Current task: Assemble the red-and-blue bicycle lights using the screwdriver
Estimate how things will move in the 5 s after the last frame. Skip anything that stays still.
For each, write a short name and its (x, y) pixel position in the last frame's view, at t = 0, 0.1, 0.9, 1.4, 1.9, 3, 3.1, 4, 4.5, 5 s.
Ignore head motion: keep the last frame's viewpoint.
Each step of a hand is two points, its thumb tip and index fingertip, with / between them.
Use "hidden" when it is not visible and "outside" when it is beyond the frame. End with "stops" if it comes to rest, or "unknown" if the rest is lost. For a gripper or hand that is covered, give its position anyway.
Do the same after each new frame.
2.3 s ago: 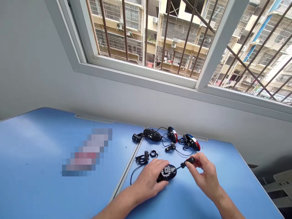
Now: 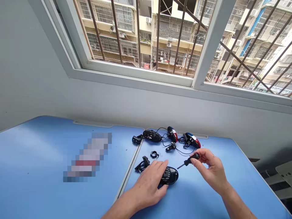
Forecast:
black-handled screwdriver: (189, 161) (188, 162) (188, 164) (185, 168) stops
left hand: (163, 186)/(171, 167) (163, 186)/(172, 165) (165, 185)/(171, 172) (165, 184)/(170, 172) (165, 185)/(170, 173) (164, 184)/(170, 174) (164, 184)/(170, 173) (164, 184)/(170, 174) (164, 184)/(169, 174) (165, 185)/(168, 177)
right hand: (192, 159)/(193, 158) (192, 160)/(192, 159) (191, 164)/(191, 162) (186, 170)/(185, 162) (191, 173)/(184, 157) (190, 170)/(184, 164) (189, 171)/(185, 165) (191, 172)/(182, 162) (185, 171)/(183, 167) (190, 170)/(182, 159)

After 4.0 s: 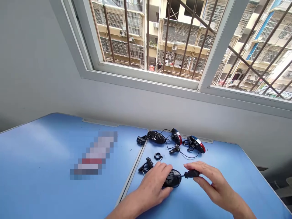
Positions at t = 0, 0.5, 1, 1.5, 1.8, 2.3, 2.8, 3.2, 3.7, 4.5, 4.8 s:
black-handled screwdriver: (190, 174) (189, 173) (189, 173) (189, 171) (190, 168) (214, 152) (207, 172) (204, 181) (208, 186) stops
bicycle light with black back and wired switch: (172, 178) (171, 178) (172, 179) (172, 179) (172, 178) (171, 177) (173, 176) (173, 178) (171, 174) (168, 183) (170, 182)
left hand: (167, 188)/(173, 177) (167, 187)/(173, 177) (168, 188)/(171, 181) (168, 187)/(172, 179) (167, 187)/(174, 175) (168, 187)/(175, 174) (168, 185)/(177, 166) (170, 190)/(178, 169) (142, 183)/(156, 167) (155, 193)/(167, 166) (162, 192)/(174, 176)
right hand: (197, 177)/(187, 166) (190, 175)/(188, 171) (195, 175)/(187, 163) (192, 172)/(189, 166) (192, 168)/(189, 164) (219, 149)/(217, 147) (210, 173)/(210, 172) (207, 183)/(204, 174) (175, 195)/(170, 167) (179, 194)/(170, 173) (179, 190)/(173, 172)

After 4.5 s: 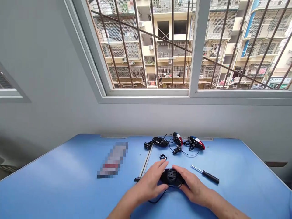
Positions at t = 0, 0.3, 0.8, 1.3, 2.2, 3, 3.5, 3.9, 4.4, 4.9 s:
black ring clamp: (163, 157) (163, 157) (163, 157) (163, 157) (163, 157) (165, 158) (170, 151) (169, 168) (163, 170) (162, 171)
left hand: (162, 187)/(170, 164) (168, 185)/(177, 172) (165, 183)/(171, 169) (166, 186)/(172, 170) (169, 189)/(174, 174) (169, 189)/(171, 181) (166, 186)/(173, 168) (168, 182)/(174, 172) (167, 175)/(173, 171) (167, 177)/(172, 174)
right hand: (183, 187)/(172, 168) (183, 183)/(175, 166) (180, 187)/(179, 188) (183, 186)/(180, 188) (165, 163)/(162, 154) (167, 160)/(163, 157) (172, 154)/(170, 150) (170, 164)/(172, 170) (169, 168)/(171, 170) (169, 169)/(174, 171)

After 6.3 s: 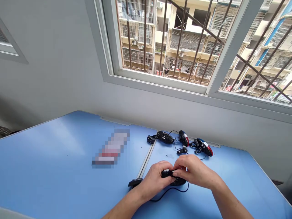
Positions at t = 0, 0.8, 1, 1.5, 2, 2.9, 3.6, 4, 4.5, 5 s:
left hand: (174, 179)/(177, 177) (173, 180)/(176, 176) (173, 180)/(177, 176) (174, 179)/(179, 175) (173, 178)/(179, 173) (172, 178)/(179, 175) (172, 177)/(177, 174) (173, 177)/(178, 176) (175, 174)/(179, 174) (171, 172)/(174, 174)
right hand: (176, 172)/(176, 175) (180, 169)/(181, 174) (179, 171)/(179, 175) (177, 171)/(176, 175) (178, 170)/(176, 175) (177, 168)/(170, 172) (180, 168)/(180, 172) (177, 171)/(181, 175) (178, 172)/(181, 177) (172, 155)/(168, 157)

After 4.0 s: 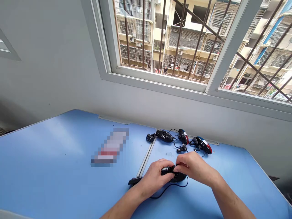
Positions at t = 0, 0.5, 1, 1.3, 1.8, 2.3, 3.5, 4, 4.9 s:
bicycle light with black back and wired switch: (176, 176) (176, 177) (173, 172) (170, 170) (172, 169) (171, 171) stops
black ring clamp: (169, 170) (169, 170) (168, 167) (165, 164) stops
small metal screw: (166, 154) (166, 154) (166, 154) (171, 157) (180, 163) (173, 166) (171, 163) (172, 163) hidden
left hand: (172, 175)/(177, 174) (175, 172)/(179, 172) (171, 170)/(174, 172) (168, 166)/(171, 169) (170, 166)/(173, 167) stops
right hand: (177, 169)/(181, 172) (177, 170)/(181, 175) (171, 153)/(168, 155) (170, 154)/(166, 156) (182, 159)/(179, 163) (178, 167)/(174, 168) (178, 165)/(171, 164) (177, 165)/(171, 166) (179, 169)/(170, 167)

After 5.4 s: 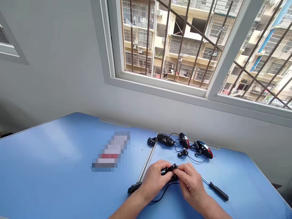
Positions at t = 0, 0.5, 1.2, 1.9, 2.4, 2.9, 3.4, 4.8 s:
black-handled screwdriver: (215, 189) (215, 186) (215, 184) (191, 148) (186, 161) (181, 162) stops
right hand: (182, 174)/(172, 172) (195, 166)/(189, 161) (222, 188)/(218, 185) (193, 143)/(191, 141) (187, 165)/(185, 161) (182, 165)/(181, 164) stops

